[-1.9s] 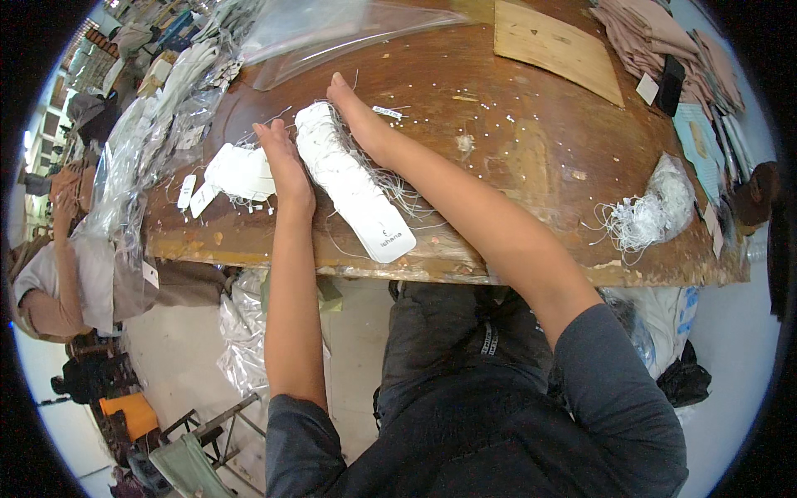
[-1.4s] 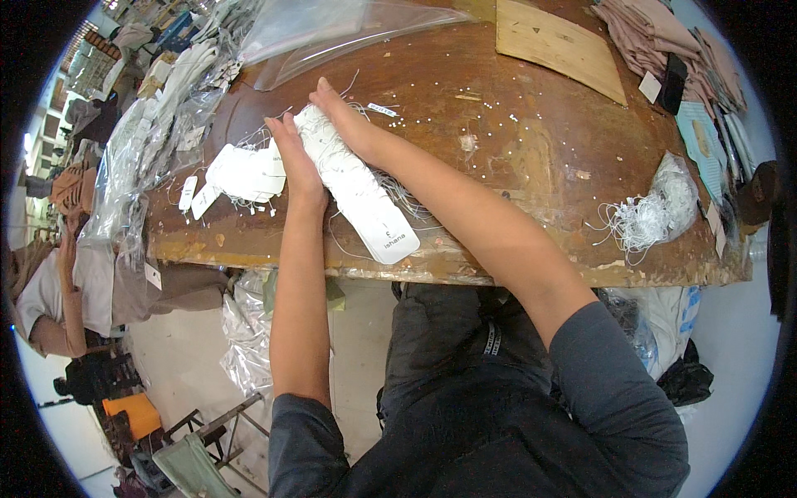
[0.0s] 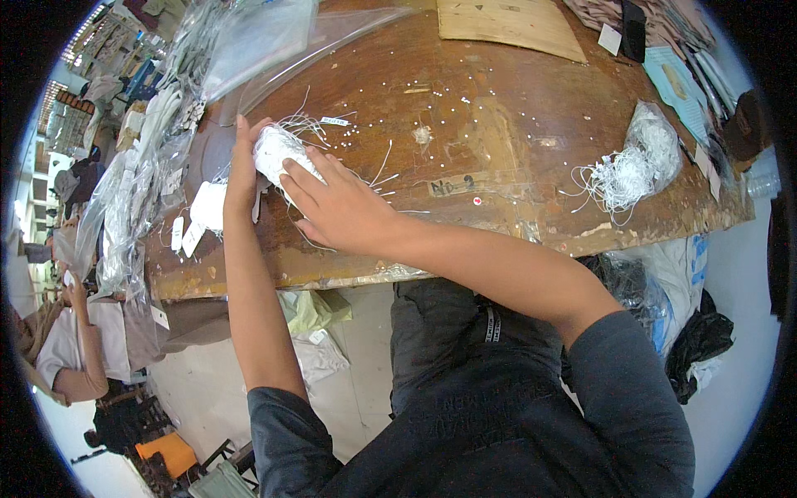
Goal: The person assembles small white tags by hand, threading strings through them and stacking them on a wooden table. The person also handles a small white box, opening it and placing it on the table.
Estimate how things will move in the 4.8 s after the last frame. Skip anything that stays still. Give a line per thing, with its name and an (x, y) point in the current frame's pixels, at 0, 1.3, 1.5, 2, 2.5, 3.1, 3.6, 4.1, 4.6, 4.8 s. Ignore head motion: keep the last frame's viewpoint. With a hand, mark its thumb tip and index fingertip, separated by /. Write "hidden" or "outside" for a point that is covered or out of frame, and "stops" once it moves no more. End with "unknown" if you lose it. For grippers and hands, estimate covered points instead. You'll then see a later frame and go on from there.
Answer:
stack of white tags with strings: (289, 164) (301, 182) (301, 181) (301, 181) (304, 181) (292, 174) (286, 151) (282, 149) (301, 170) (298, 167)
small pile of loose white tags: (209, 208) (209, 208) (209, 208) (208, 215) (204, 216) (187, 232) stops
left hand: (237, 118)/(274, 122) (253, 195)/(272, 169) (254, 195)/(272, 167) (244, 194)/(239, 175) (251, 202)/(237, 190) (232, 138)/(234, 133) (255, 105)/(275, 122) (257, 105)/(273, 123) (250, 106)/(265, 119) (256, 103)/(272, 118)
right hand: (301, 223)/(289, 178) (307, 158)/(315, 142) (310, 152)/(312, 143) (322, 190)/(323, 135) (333, 185)/(336, 138) (325, 235)/(303, 187) (304, 217)/(281, 177) (298, 216)/(277, 171) (335, 206)/(314, 154) (343, 218)/(314, 174)

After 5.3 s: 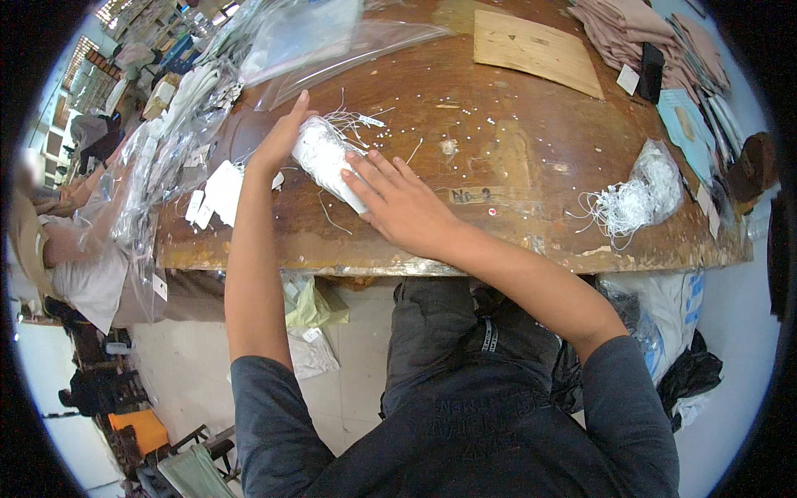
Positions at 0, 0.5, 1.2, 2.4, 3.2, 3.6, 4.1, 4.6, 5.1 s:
left hand: (306, 94)/(319, 121) (248, 134)/(268, 132) (254, 138)/(277, 130) (308, 175)/(308, 152) (335, 192)/(310, 163) (524, 218)/(526, 196) (572, 247)/(576, 226) (492, 234)/(490, 213) (338, 312)/(331, 303)
right hand: (366, 213)/(347, 172) (357, 211)/(349, 155) (345, 163)/(360, 122) (370, 203)/(356, 139) (383, 196)/(384, 133) (571, 234)/(587, 205) (591, 251)/(610, 229) (505, 224)/(506, 195) (359, 294)/(340, 268)

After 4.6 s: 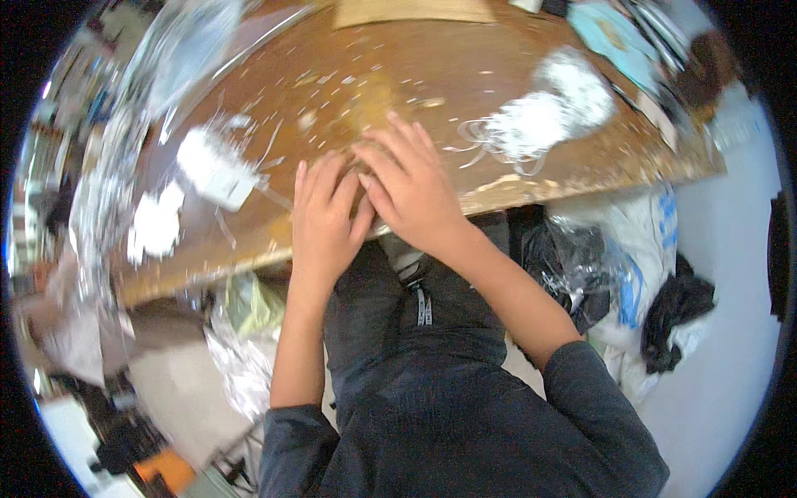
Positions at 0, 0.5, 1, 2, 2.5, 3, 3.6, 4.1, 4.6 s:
thick block of white tags: hidden hidden hidden hidden hidden hidden (258, 323) (414, 191) (417, 150)
left hand: (366, 195)/(357, 173) (256, 307)/(247, 301) (253, 303)/(246, 299) (259, 297)/(246, 292) (260, 296)/(247, 288) (261, 303)/(241, 301) (280, 325)/(247, 308) (411, 228)/(379, 141) (409, 183)/(394, 118)
right hand: (369, 181)/(362, 149) (256, 287)/(232, 267) (259, 319)/(246, 311) (269, 329)/(257, 315) (268, 326)/(255, 315) (264, 325)/(255, 315) (277, 346)/(255, 323) (423, 232)/(417, 153) (422, 182)/(421, 105)

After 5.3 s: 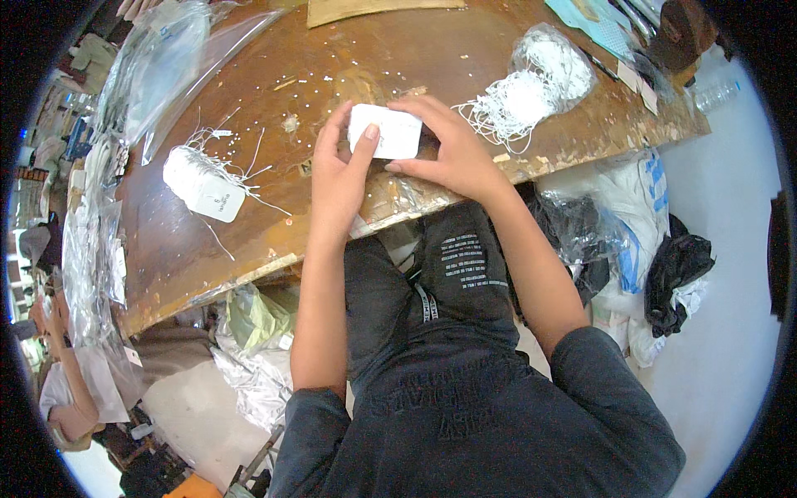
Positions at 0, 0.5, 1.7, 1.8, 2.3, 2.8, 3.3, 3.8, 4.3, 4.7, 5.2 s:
thick block of white tags: (385, 132) (383, 132) (377, 152) (378, 153) (378, 152) (379, 152) (380, 149) (374, 150) stops
white paper wrapper band: hidden hidden hidden hidden (379, 149) (382, 146) (385, 143) (449, 126) (587, 138) hidden hidden
left hand: (374, 127)/(348, 104) (371, 144)/(349, 121) (380, 195)/(350, 124) (380, 193)/(351, 123) (381, 192)/(350, 125) (380, 192)/(347, 123) (384, 186)/(347, 124) (379, 189)/(345, 124) (379, 191)/(344, 124) (379, 191)/(346, 124) (380, 189)/(358, 129)
right hand: (394, 167)/(395, 107) (393, 167)/(400, 107) (400, 190)/(380, 112) (396, 193)/(372, 116) (398, 179)/(402, 128) (404, 173)/(417, 170) (420, 146)/(426, 154) (506, 122)/(505, 129) (664, 171)/(653, 161) (639, 165)/(648, 153) (380, 147)/(390, 128)

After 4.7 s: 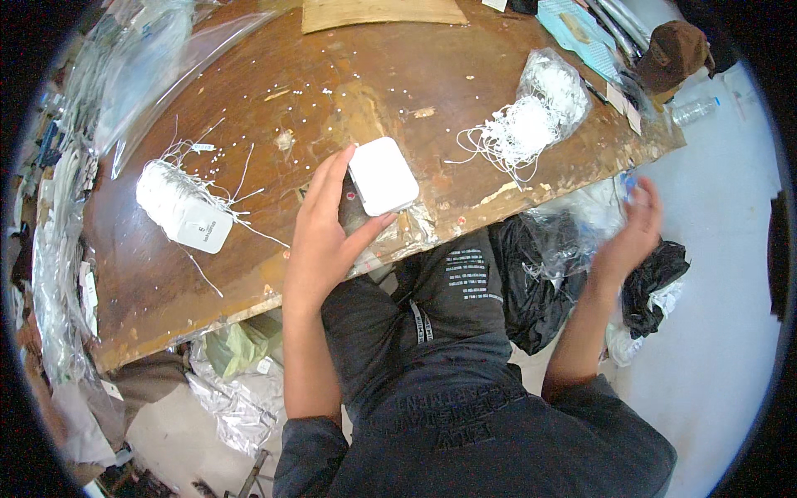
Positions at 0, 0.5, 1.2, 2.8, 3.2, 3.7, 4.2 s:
thick block of white tags: (382, 177) (381, 177) (380, 177) (390, 178) (387, 176) (389, 165) (407, 64)
white paper strip: hidden (384, 174) (386, 176) (537, 247) hidden hidden hidden
left hand: (386, 219)/(353, 145) (387, 217)/(367, 151) (389, 215)/(373, 151) (383, 232)/(370, 156) (390, 216)/(365, 157) (392, 197)/(365, 141) (410, 93)/(382, 53)
right hand: (634, 192)/(641, 179) (395, 173)/(404, 152) (410, 205)/(419, 186) (569, 267)/(572, 267) (604, 253)/(611, 242) (435, 194)/(438, 157) (440, 133)/(446, 114)

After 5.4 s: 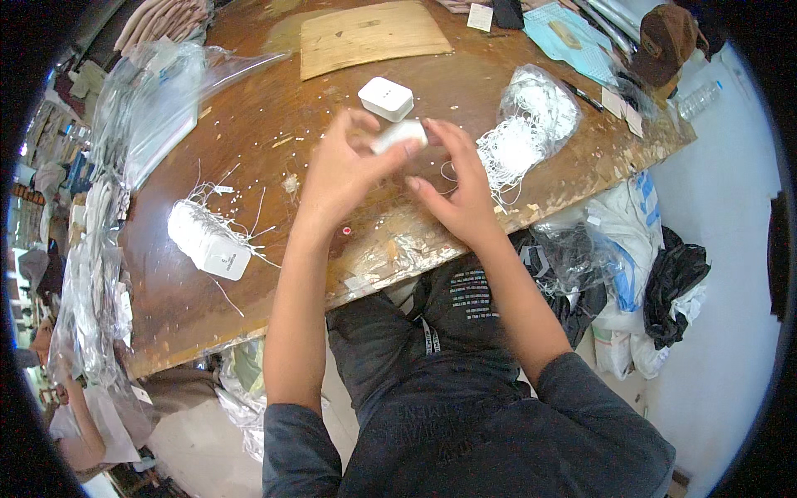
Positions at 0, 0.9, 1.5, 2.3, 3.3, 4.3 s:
small stack of white tags: (398, 137) (345, 246) (335, 246) (373, 259) (368, 228) (325, 233)
white tag string: hidden hidden (371, 225) (382, 224) (398, 201) (377, 200)
single white tag: hidden hidden (356, 232) (355, 217) (367, 208) (338, 209)
left hand: (408, 145)/(374, 132) (344, 241)/(353, 210) (348, 238)/(336, 216) (372, 254)/(374, 232) (376, 236)/(353, 206) (342, 228)/(326, 209)
right hand: (415, 176)/(422, 136) (439, 201)/(427, 190) (368, 219)/(371, 214) (382, 214)/(386, 231) (489, 163)/(480, 152) (470, 175)/(462, 166)

